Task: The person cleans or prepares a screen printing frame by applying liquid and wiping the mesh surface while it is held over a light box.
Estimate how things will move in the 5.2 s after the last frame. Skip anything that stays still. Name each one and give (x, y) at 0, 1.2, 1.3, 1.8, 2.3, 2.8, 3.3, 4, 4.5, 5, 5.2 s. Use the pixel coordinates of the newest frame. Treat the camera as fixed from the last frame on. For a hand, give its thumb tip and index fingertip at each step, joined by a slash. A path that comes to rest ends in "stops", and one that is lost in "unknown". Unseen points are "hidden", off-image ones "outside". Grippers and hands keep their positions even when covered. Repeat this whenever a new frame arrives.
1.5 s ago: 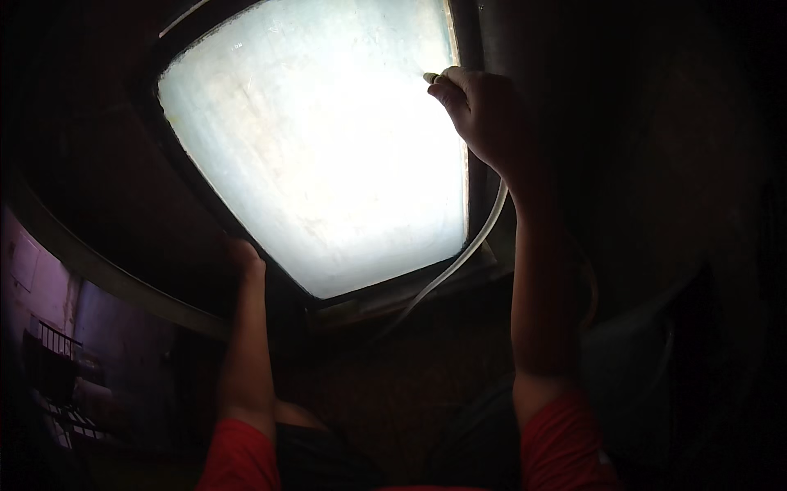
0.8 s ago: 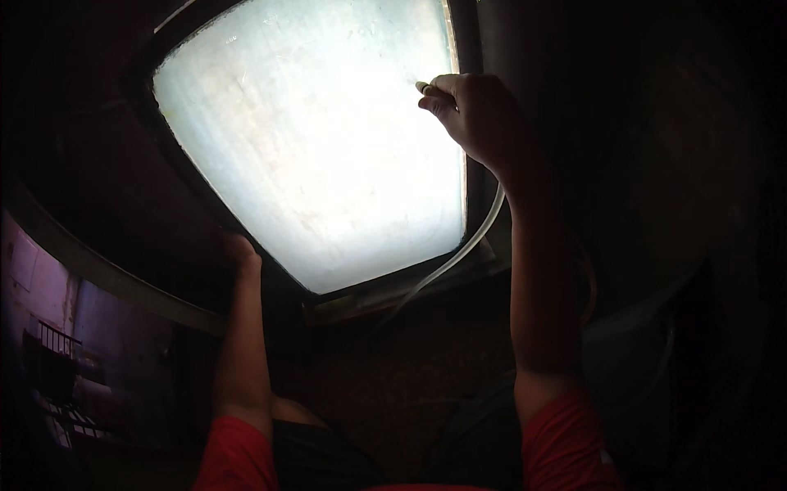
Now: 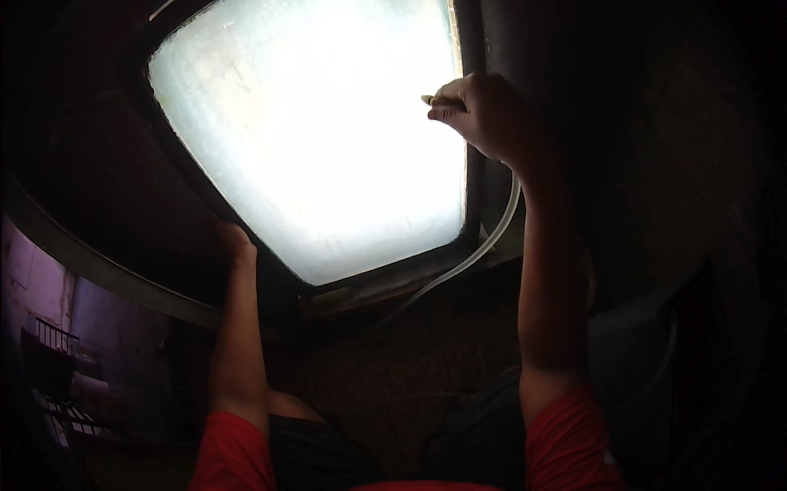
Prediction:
spray nozzle with clear hose: (435, 102) (430, 80) (431, 62) (429, 112) (402, 108) (354, 72) (357, 52) (371, 50) (393, 46) (389, 68) (353, 88)
right hand: (436, 110)/(442, 102) (433, 95)/(442, 88) (438, 84)/(448, 79) (432, 125)/(441, 118) (398, 120)/(409, 111) (349, 85)/(369, 80) (348, 69)/(369, 56) (366, 68)/(385, 72) (385, 51)/(406, 55) (384, 80)/(404, 87) (348, 95)/(370, 103)

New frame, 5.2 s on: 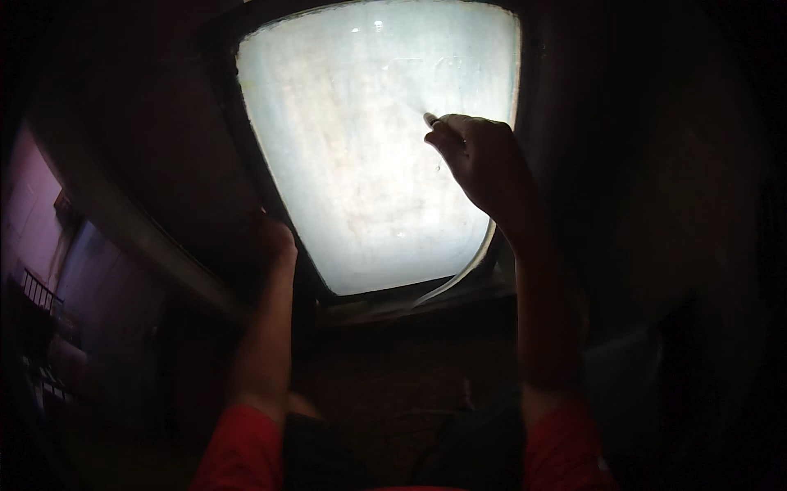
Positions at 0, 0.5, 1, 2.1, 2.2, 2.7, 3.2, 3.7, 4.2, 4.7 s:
spray nozzle with clear hose: (434, 122) (363, 126) (353, 136) (363, 149) (363, 152) (366, 150) (372, 170) (372, 193) (370, 155) (364, 153)
left hand: (255, 212)/(251, 209) (262, 210)/(258, 207) (267, 211)/(263, 204) (261, 205)/(268, 204) (260, 205)/(267, 204) stops
right hand: (432, 126)/(443, 136) (362, 140)/(372, 129) (350, 142)/(366, 141) (364, 163)/(374, 147) (365, 163)/(377, 151) (366, 167)/(376, 154) (373, 178)/(381, 162) (372, 205)/(381, 190) (369, 177)/(380, 162) (366, 164)/(377, 150)

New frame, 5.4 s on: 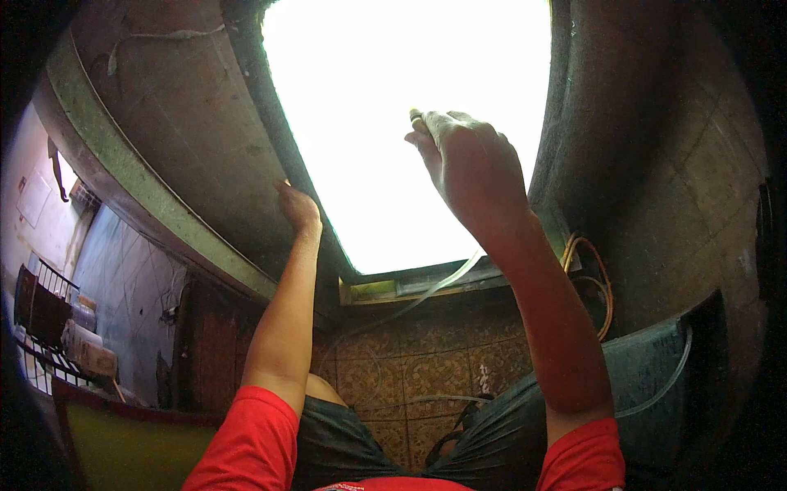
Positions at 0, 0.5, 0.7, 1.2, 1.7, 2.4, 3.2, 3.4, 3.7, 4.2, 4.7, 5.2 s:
screen printing frame with white mesh: (413, 110) (416, 112) (416, 112) (412, 119) (416, 121) (418, 126) (415, 128) (417, 130) (429, 133) (419, 137) (416, 137) (429, 140)
spray nozzle with clear hose: (418, 122) (444, 142) (440, 148) (414, 199) (400, 209) (404, 190) (402, 189) (412, 204) (418, 224) (406, 222) (403, 228) (421, 227)
left hand: (279, 180)/(287, 182) (278, 180)/(286, 181) (281, 179)/(288, 180) (280, 175)/(292, 177) (285, 171)/(295, 175) (283, 170)/(297, 173) (283, 171)/(292, 172) (284, 170)/(295, 172) (289, 169)/(294, 170) (279, 169)/(291, 173) (278, 169)/(288, 174) (286, 165)/(297, 169)
right hand: (421, 141)/(433, 133) (445, 146)/(458, 140) (442, 161)/(449, 147) (414, 200)/(425, 190) (399, 217)/(420, 218) (402, 205)/(419, 209) (398, 203)/(418, 206) (409, 220)/(426, 220) (410, 238)/(427, 239) (405, 234)/(419, 232) (401, 235)/(414, 232) (415, 235)/(430, 235)

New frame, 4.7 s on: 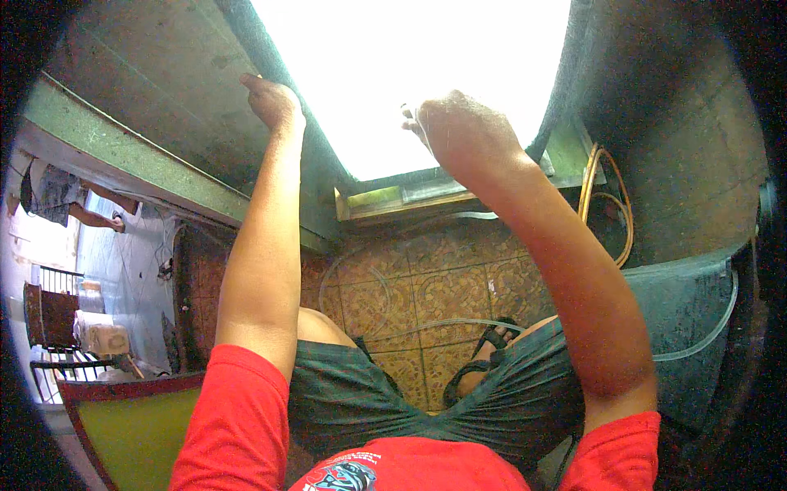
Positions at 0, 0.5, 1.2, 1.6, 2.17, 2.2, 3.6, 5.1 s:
screen printing frame with white mesh: (417, 23) (431, 30) (418, 24) (418, 23) (423, 21) (424, 22) (402, 5) outside
spray nozzle with clear hose: (409, 113) (432, 113) (422, 98) (424, 85) (432, 76) (436, 73) (453, 16) outside
left hand: (251, 73)/(266, 81) (262, 70)/(277, 77) (251, 73)/(272, 80) (253, 74)/(271, 80) (262, 79)/(266, 83) (265, 78)/(271, 82) (254, 85)/(261, 87) (250, 90)/(262, 92)
right hand: (408, 120)/(424, 119) (426, 121)/(444, 123) (424, 106)/(437, 107) (421, 92)/(430, 88) (429, 89)/(441, 88) (433, 87)/(446, 87) (455, 36)/(480, 57) outside

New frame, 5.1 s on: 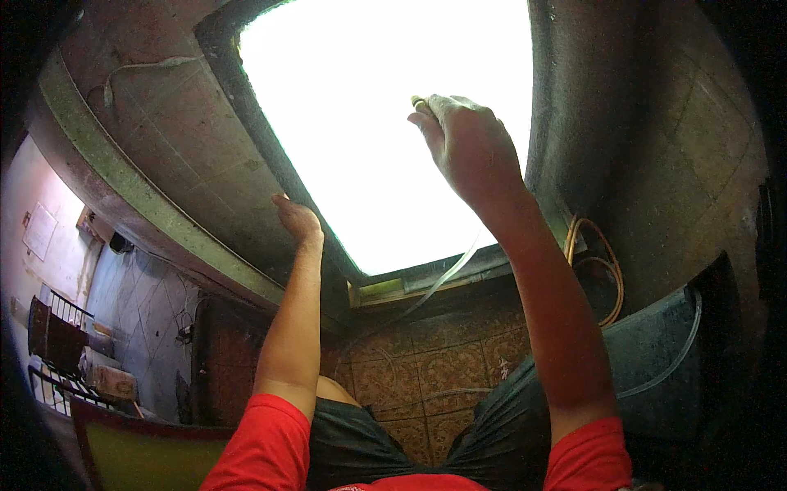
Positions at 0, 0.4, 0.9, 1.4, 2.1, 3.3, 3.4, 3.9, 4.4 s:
spray nozzle with clear hose: (422, 107) (408, 103) (428, 95) (435, 92) (453, 88) (458, 116) (462, 103) (452, 141) (451, 124)
right hand: (419, 117)/(430, 110) (407, 116)/(418, 108) (425, 105)/(437, 100) (432, 106)/(442, 96) (449, 99)/(460, 94) (457, 115)/(465, 117) (459, 111)/(466, 112) (451, 142)/(457, 135) (449, 136)/(457, 128)

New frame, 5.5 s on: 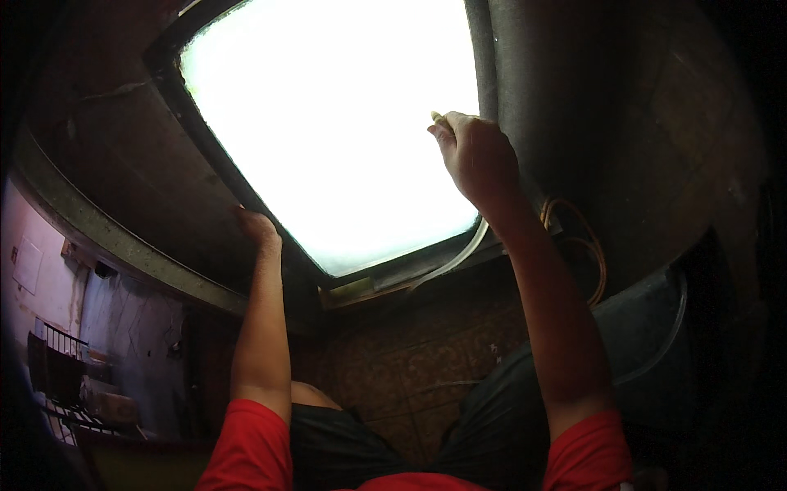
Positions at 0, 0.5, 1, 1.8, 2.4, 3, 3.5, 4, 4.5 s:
screen printing frame with white mesh: (349, 115) (351, 116) (350, 116) (366, 115) (360, 115) (368, 123) (362, 126) (369, 122) (353, 128)
spray nozzle with clear hose: (440, 120) (442, 135) (452, 124) (609, 204) (603, 206) (613, 202) (611, 200) (612, 196) (612, 188)
left hand: (234, 205)/(238, 204) (238, 204)/(238, 203) (235, 205)/(240, 203) (253, 198)/(251, 193) (247, 210)/(239, 205) (263, 211)/(252, 203) (262, 204)/(251, 194) (278, 190)/(278, 188) (267, 192)/(262, 207)
right hand: (436, 124)/(448, 122) (438, 139)/(448, 130) (448, 125)/(459, 129) (610, 197)/(605, 207) (603, 200)/(597, 210) (612, 196)/(609, 204) (609, 195)/(608, 207) (609, 193)/(607, 201) (615, 184)/(611, 203)

